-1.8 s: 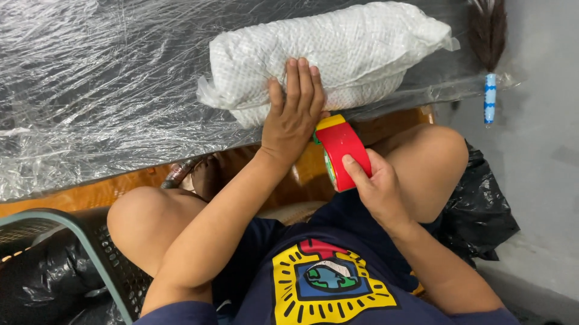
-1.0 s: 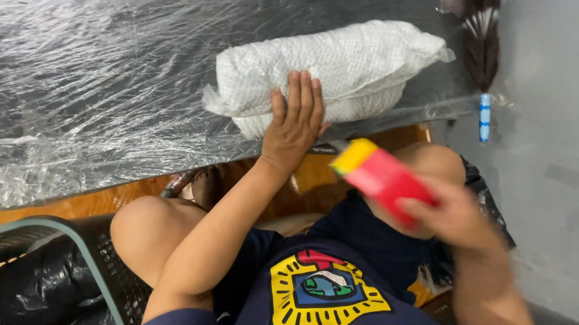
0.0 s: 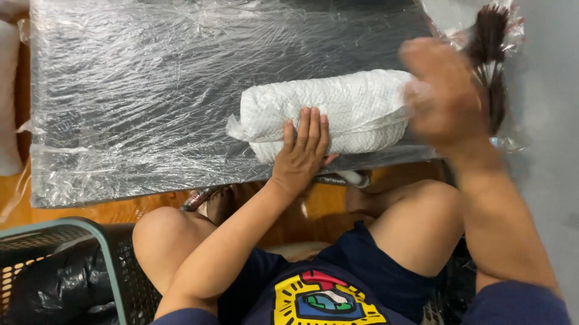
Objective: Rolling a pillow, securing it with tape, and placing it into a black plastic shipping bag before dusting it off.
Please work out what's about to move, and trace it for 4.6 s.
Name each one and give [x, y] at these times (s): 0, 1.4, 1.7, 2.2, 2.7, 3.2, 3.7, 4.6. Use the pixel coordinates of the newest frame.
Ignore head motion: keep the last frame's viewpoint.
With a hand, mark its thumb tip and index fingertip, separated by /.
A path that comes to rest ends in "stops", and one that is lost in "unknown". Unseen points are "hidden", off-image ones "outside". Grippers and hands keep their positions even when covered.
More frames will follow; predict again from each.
rolled white pillow in clear plastic: [326, 115] [321, 91] [307, 114] [287, 108] [259, 118] [263, 103] [319, 140] [319, 140]
black plastic shipping bag: hidden hidden hidden [479, 264] [479, 264] [535, 267] outside [321, 92]
left hand: [337, 147]/[323, 116] [298, 111]/[254, 93] [291, 109]/[275, 112] [269, 99]/[261, 97] [230, 96]/[230, 92] [230, 87]/[219, 88] [285, 126]/[276, 96] [229, 93]/[238, 87]
right hand: [409, 84]/[405, 50] [361, 64]/[349, 81] [346, 87]/[328, 101] [400, 144]/[397, 113] [486, 279]/[508, 308] outside outside [421, 131]/[410, 114]

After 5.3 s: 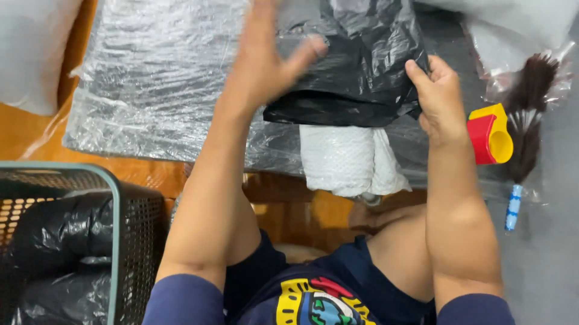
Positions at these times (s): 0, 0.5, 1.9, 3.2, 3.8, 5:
rolled white pillow in clear plastic: [346, 155] [346, 155] [336, 179] [357, 150] [387, 148] [308, 158]
black plastic shipping bag: [353, 63] [332, 49] [274, 42] [321, 8] outside [370, 41]
left hand: [325, 46]/outside [277, 14]/outside [272, 51]/[279, 35] [343, 95]/[357, 84] [318, 70]/[308, 16] [294, 151]/[292, 86]
right hand: [410, 67]/[407, 60] [453, 60]/[402, 57] [396, 216]/[381, 139] [342, 153]/[419, 94] [342, 148]/[447, 96] [368, 117]/[368, 98]

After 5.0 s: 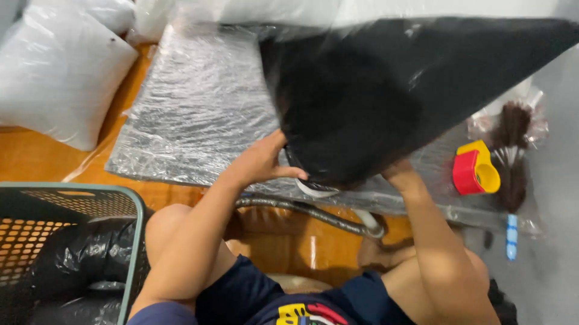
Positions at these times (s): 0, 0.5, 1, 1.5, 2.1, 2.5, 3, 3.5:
rolled white pillow in clear plastic: [317, 188] [323, 182] [329, 177] [342, 142] [342, 155] [351, 161] [351, 163] [341, 166]
black plastic shipping bag: [371, 95] [326, 102] [327, 94] [339, 89] [342, 97] [351, 98] [349, 97] [347, 101]
left hand: [304, 182]/[303, 129] [307, 181]/[287, 115] [316, 126]/[303, 128] [322, 121]/[298, 119] [327, 140]/[299, 129] [337, 150]/[324, 105] [336, 147]/[338, 139] [335, 148]/[332, 146]
right hand: [373, 158]/[373, 142] [371, 138]/[379, 110] [360, 129]/[359, 135] [378, 165]/[387, 137] [378, 177]/[385, 164] [377, 150]/[388, 137] [384, 155]/[377, 146] [352, 164]/[358, 150]

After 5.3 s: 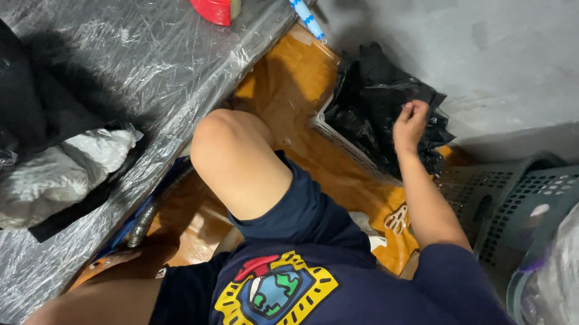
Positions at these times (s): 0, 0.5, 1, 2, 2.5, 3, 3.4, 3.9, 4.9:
black plastic shipping bag: [36, 108] [36, 108] [36, 108] [36, 108] [36, 108] [36, 108] [36, 108] [36, 108] outside
black plastic shipping bag: [394, 104] [386, 58] [126, 183] [91, 271] [65, 309] [155, 258] [146, 247] [172, 174] [188, 180]
right hand: [409, 104]/[412, 102] [393, 100]/[401, 95] [66, 248]/[34, 222] [154, 203]/[141, 195] [171, 236]/[185, 222] [145, 93]/[157, 116] [88, 93]/[90, 115] [130, 65]/[135, 68] [154, 96]/[164, 92]

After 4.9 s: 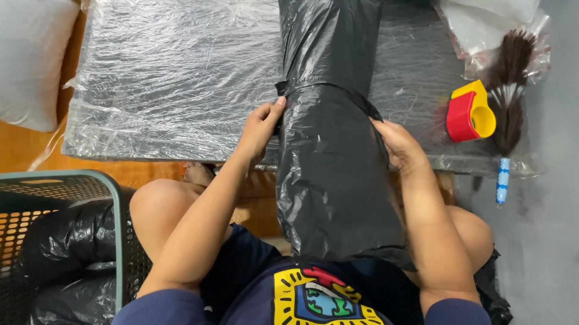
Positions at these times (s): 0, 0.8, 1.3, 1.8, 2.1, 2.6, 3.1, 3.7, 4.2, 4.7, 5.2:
black plastic shipping bag: [330, 41] [330, 21] [334, 26] [326, 46] [323, 44] [323, 30] [322, 25] hidden hidden [342, 43] [344, 40]
black plastic shipping bag: [335, 176] [332, 145] [334, 145] [323, 164] [321, 163] [325, 147] [324, 145] [385, 63] [368, 108] [328, 141] [328, 139]
left hand: [287, 98]/[283, 120] [282, 87]/[285, 100] [288, 78]/[292, 89] [283, 86]/[282, 102] [278, 86]/[279, 84] [292, 63]/[284, 64] [282, 82]/[282, 96] [289, 67]/[290, 83] [284, 75]/[284, 86] [287, 72]/[284, 78] [305, 63]/[299, 62]
right hand: [368, 118]/[367, 120] [385, 112]/[388, 93] [383, 100]/[378, 103] [380, 95]/[367, 106] [388, 98]/[379, 90] [368, 71]/[374, 75] [366, 90]/[362, 89] [382, 79]/[379, 85] [383, 76]/[382, 84] [388, 74]/[384, 77] [362, 69]/[368, 67]

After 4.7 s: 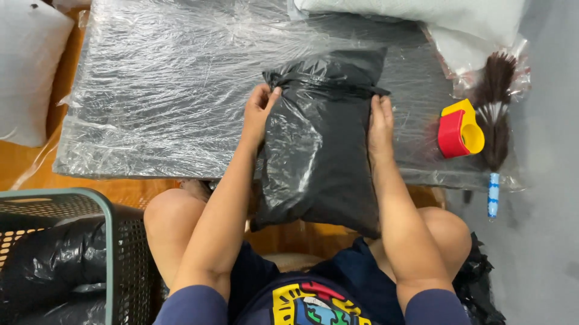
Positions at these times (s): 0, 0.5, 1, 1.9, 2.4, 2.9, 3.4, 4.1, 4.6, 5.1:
black plastic shipping bag: [333, 67] [335, 65] [342, 68] [342, 52] [302, 58] [287, 65] [268, 62] [306, 78] [334, 89] [335, 82]
black plastic shipping bag: [318, 158] [318, 157] [327, 156] [337, 166] [313, 173] [299, 169] [285, 161] [288, 163] [284, 166] [289, 164]
left hand: [278, 90]/[275, 95] [297, 84]/[290, 83] [297, 77]/[283, 85] [295, 81]/[290, 80] [291, 78]/[283, 76] [265, 80]/[263, 71] [245, 71]/[243, 69] [251, 82]/[249, 84] [266, 85]/[259, 87] [258, 89]/[253, 92]
right hand: [376, 95]/[372, 98] [351, 90]/[357, 88] [365, 82]/[369, 88] [346, 84]/[367, 99] [347, 107]/[347, 104] [336, 107]/[336, 102] [333, 105]/[337, 98] [338, 91]/[347, 94] [341, 107]/[340, 113] [343, 97]/[345, 99]

